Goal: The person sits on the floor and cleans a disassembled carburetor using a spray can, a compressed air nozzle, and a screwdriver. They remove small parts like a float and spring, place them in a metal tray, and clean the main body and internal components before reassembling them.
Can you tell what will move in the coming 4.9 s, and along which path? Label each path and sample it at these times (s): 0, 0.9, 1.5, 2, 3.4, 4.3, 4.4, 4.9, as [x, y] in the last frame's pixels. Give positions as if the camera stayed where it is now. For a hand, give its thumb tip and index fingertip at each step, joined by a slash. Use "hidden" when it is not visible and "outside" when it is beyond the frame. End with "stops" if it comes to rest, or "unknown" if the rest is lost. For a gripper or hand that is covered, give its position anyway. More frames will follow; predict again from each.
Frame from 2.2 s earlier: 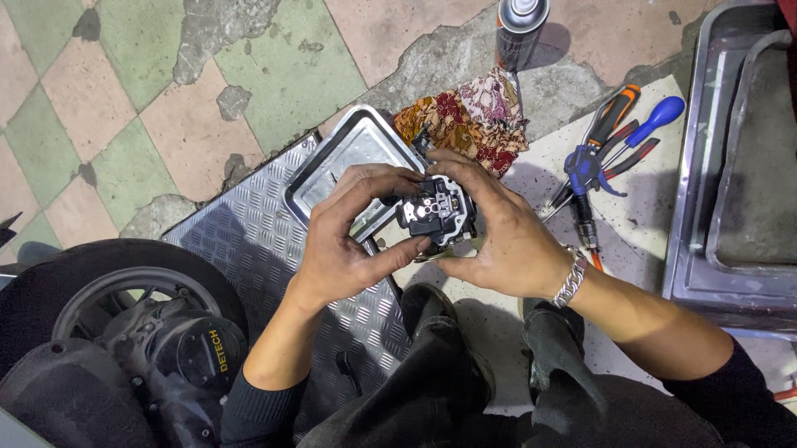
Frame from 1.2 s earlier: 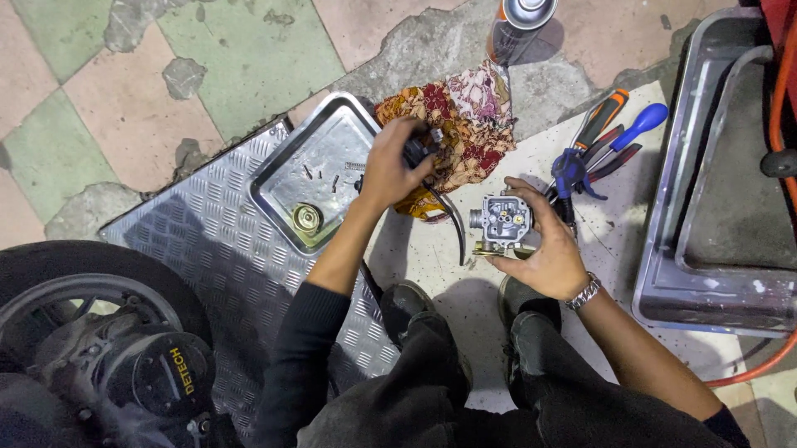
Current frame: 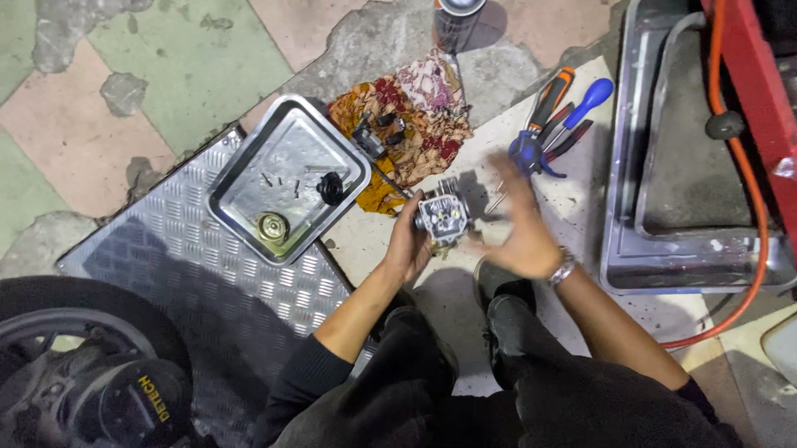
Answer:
metal carburetor body: [443, 217] [514, 119] [519, 124] [519, 126] [523, 144] [524, 147] [521, 147] [521, 159]
blue air blow gun: [528, 153] [606, 233] [609, 231] [600, 241] [608, 256] [606, 253] [598, 255] [613, 255]
left hand: [418, 191]/[442, 196] [518, 108]/[484, 96] [518, 112]/[491, 99] [525, 111]/[497, 98] [513, 129]/[512, 111] [514, 126]/[506, 121] [509, 127]/[503, 123] [506, 115]/[537, 132]
right hand: [459, 241]/[484, 169] [588, 235]/[584, 229] [593, 228]/[588, 225] [588, 242]/[588, 231] [593, 260]/[596, 245] [588, 263]/[595, 248] [588, 265]/[596, 250] [598, 260]/[604, 247]

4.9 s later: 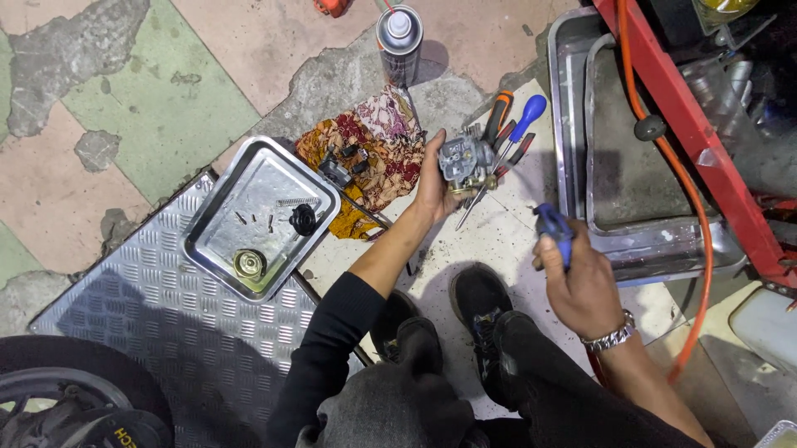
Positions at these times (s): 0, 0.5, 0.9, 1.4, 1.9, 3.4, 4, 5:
metal carburetor body: [466, 163] [453, 164] [449, 183] [435, 201] [426, 194] [393, 212] [395, 213] [398, 220]
black plastic carburetor float: [356, 158] [356, 158] [356, 158] [356, 158] [353, 160] [392, 188] [391, 191] [391, 203]
blue air blow gun: [554, 230] [567, 212] [506, 183] [502, 192] stops
left hand: [443, 125]/[476, 138] [426, 125]/[477, 140] [422, 149]/[446, 160] [386, 175]/[354, 152] [356, 177]/[345, 145] [396, 220]/[392, 168] [394, 219]/[394, 166] [399, 232]/[393, 184]
right hand: [544, 238]/[549, 227] [547, 220]/[559, 208] [494, 196]/[522, 164] [452, 174]/[438, 184] [447, 179]/[432, 179] [416, 192]/[390, 185] [415, 191]/[390, 184] [417, 197]/[392, 189]

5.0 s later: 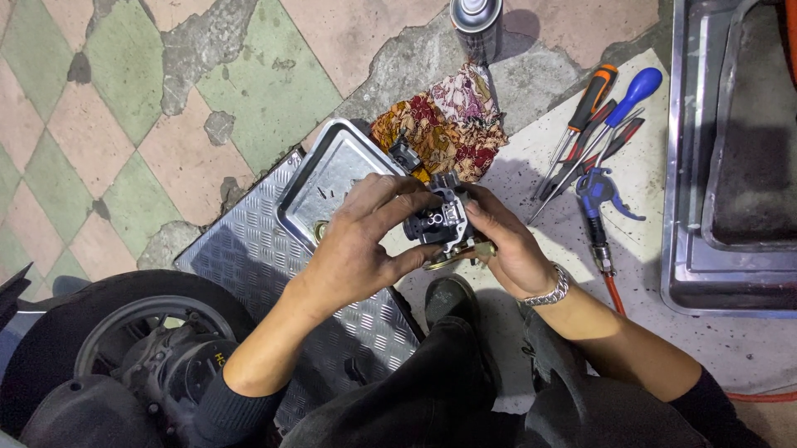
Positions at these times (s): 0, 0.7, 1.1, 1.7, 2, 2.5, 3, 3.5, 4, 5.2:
metal carburetor body: [452, 224] [493, 227] [489, 230] [482, 241] [481, 245] [472, 248] [457, 256] [461, 263] [459, 263] [450, 267]
black plastic carburetor float: [430, 221] [465, 235] [485, 230] [475, 242] [473, 245] [465, 249] [447, 258] [451, 265] [449, 265] [440, 269]
round brass cap: [321, 230] [321, 230] [321, 230] [321, 230] [321, 230] [321, 230] [321, 230] [323, 244] [299, 232] [305, 219]
black diaphragm slide: [365, 201] [365, 201] [365, 201] [365, 201] [360, 198] [320, 201] [356, 204] [368, 196] stops
left hand: [438, 249]/[436, 200] [491, 251]/[468, 217] [409, 239]/[392, 218] [369, 202]/[370, 204] [358, 215]/[352, 207] [327, 222]/[324, 220] [362, 223]/[362, 219] [349, 250]/[320, 241] [321, 232]/[295, 232] [339, 225]/[330, 220]
right hand: [474, 205]/[454, 188] [520, 234]/[517, 203] [512, 231]/[495, 203] [497, 233]/[487, 212] [492, 233]/[482, 216] [483, 239]/[476, 223] [469, 257]/[458, 230] [468, 261]/[461, 239] [471, 268]/[458, 240] [464, 273]/[448, 248]

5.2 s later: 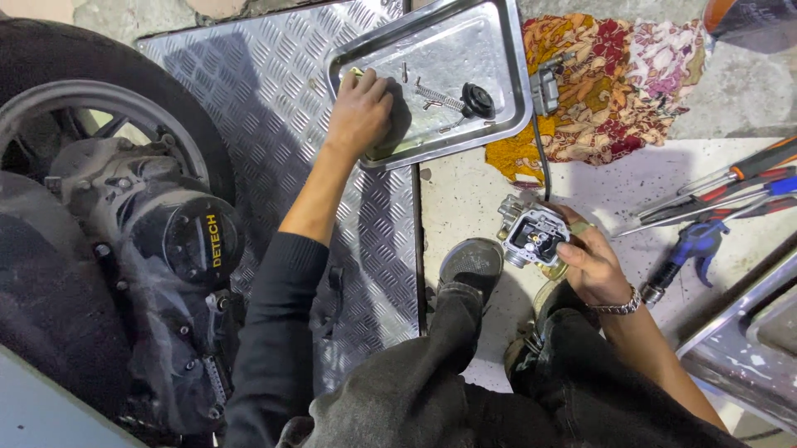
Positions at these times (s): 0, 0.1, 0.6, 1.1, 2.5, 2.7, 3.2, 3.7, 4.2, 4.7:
metal carburetor body: [534, 235] [535, 235] [543, 240] [550, 237] [549, 255] [556, 257] [553, 260] [552, 262] [550, 262] [542, 268]
black plastic carburetor float: [538, 238] [539, 239] [546, 245] [554, 232] [545, 249] [553, 253] [552, 255] [549, 257] [546, 259] [539, 267]
left hand: [390, 109]/[382, 97] [397, 109]/[389, 86] [407, 132]/[407, 111] [520, 221]/[514, 207] [534, 228]/[532, 215] [537, 232]/[535, 220] [535, 230]/[532, 219] [534, 235]/[532, 223] [538, 240]/[534, 228] [537, 249]/[535, 239]
right hand: [557, 252]/[536, 211] [559, 252]/[538, 207] [566, 258]/[551, 205] [575, 259]/[557, 213] [573, 271]/[552, 236] [579, 270]/[555, 235] [582, 277]/[547, 240] [582, 282]/[552, 243] [575, 275]/[551, 236] [558, 252]/[545, 235]

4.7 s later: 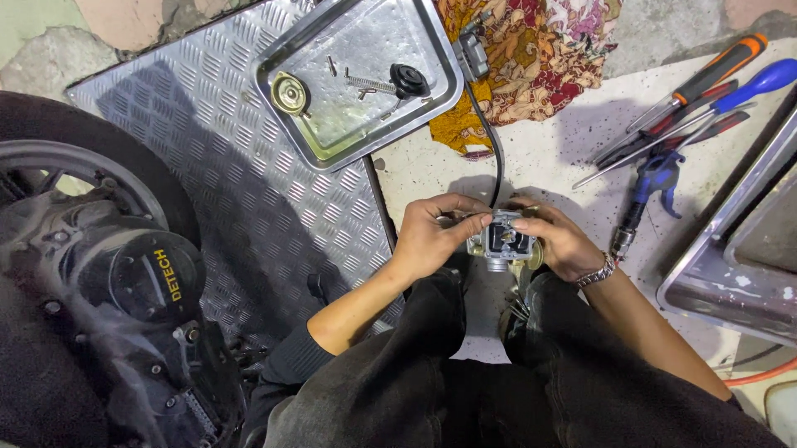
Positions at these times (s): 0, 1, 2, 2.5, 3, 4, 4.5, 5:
metal carburetor body: [504, 240] [506, 257] [513, 257] [511, 250] [511, 201] [514, 197] [519, 191] [548, 94]
black plastic carburetor float: [507, 239] [511, 255] [514, 255] [510, 248] [494, 210] hidden hidden [545, 90]
left hand: [489, 221]/[487, 212] [493, 239]/[491, 228] [493, 241]/[494, 224] [493, 232]/[489, 216] [486, 198]/[482, 182] [499, 207]/[483, 186] [507, 198]/[491, 179] [393, 162]/[386, 155]
right hand: [519, 221]/[509, 207] [518, 241]/[514, 228] [523, 222]/[509, 222] [524, 216]/[514, 213] [527, 203]/[529, 182] [521, 204]/[531, 181] [530, 196]/[537, 173] [581, 93]/[586, 69]

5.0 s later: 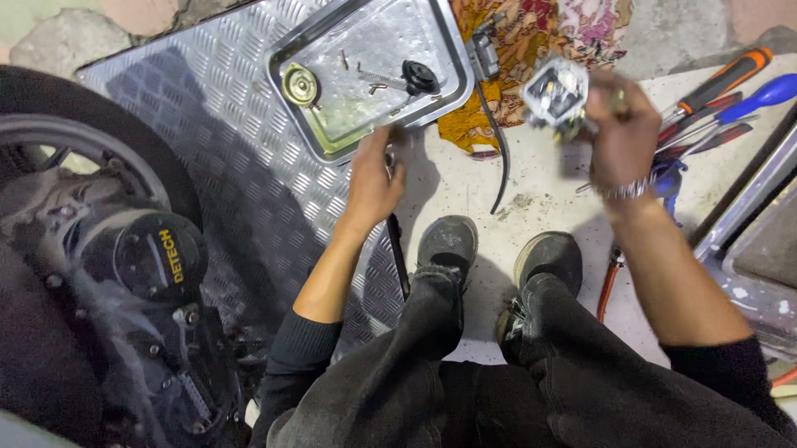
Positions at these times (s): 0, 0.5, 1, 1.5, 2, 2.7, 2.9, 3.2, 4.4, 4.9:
metal carburetor body: [558, 96] [556, 55] [551, 45] [546, 42] [531, 47] stops
black plastic carburetor float: [555, 92] [557, 54] [552, 43] [547, 40] [531, 45] stops
blue air blow gun: [666, 182] [666, 182] [666, 182] [676, 155] [686, 130] [662, 167] [712, 166] [472, 196] [390, 182] [329, 186]
left hand: [403, 153]/[396, 146] [352, 165]/[349, 153] [305, 132]/[283, 125] [311, 148]/[299, 145] [299, 182]/[287, 176] [283, 168]/[264, 158] [270, 165]/[259, 159] [287, 145]/[285, 141] [345, 139]/[344, 145] [311, 144]/[302, 132]
right hand: [591, 95]/[596, 74] [594, 53]/[601, 31] [560, 91]/[611, 30] [542, 74]/[575, 12] [642, 128]/[725, 92] [651, 185]/[679, 159] [715, 160]/[740, 132] [549, 183]/[546, 139] [436, 188]/[459, 171] [394, 190]/[410, 176]

